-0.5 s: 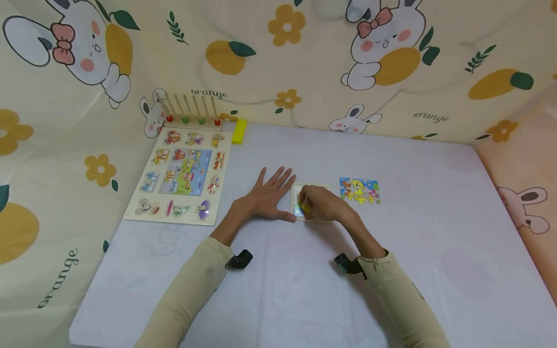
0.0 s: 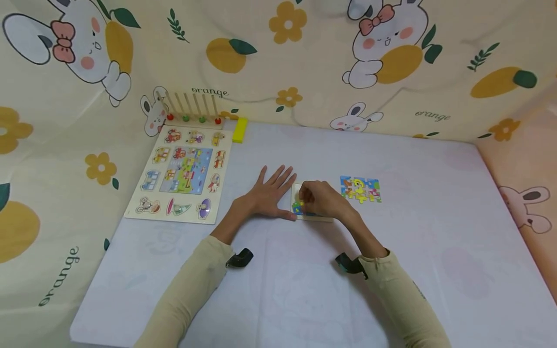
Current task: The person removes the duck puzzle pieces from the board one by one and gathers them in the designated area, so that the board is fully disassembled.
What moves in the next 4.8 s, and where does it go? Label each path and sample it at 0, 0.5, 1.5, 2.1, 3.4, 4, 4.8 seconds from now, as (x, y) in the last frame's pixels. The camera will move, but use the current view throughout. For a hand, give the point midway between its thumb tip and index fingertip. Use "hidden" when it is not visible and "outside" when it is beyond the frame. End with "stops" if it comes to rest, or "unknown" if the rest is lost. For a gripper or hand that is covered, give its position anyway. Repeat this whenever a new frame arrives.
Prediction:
blue and green puzzle piece: (298, 205) (347, 192) (347, 206) (347, 206) hidden hidden (347, 206)
yellow and blue puzzle piece: (311, 210) (311, 210) (311, 210) (311, 210) (310, 209) (310, 208) (354, 195)
right hand: (306, 204) (352, 191) (355, 212) (354, 211) (321, 212) (321, 208) (363, 196)

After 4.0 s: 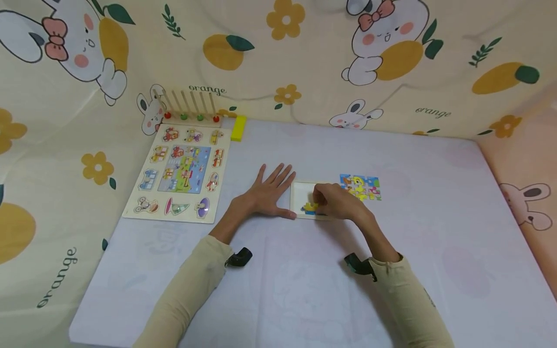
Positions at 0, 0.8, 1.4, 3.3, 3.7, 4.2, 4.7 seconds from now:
yellow and blue puzzle piece: (310, 207) (354, 193) (362, 202) hidden hidden hidden hidden
right hand: (321, 207) (362, 194) (373, 202) (335, 204) (330, 208) (328, 206) (329, 202)

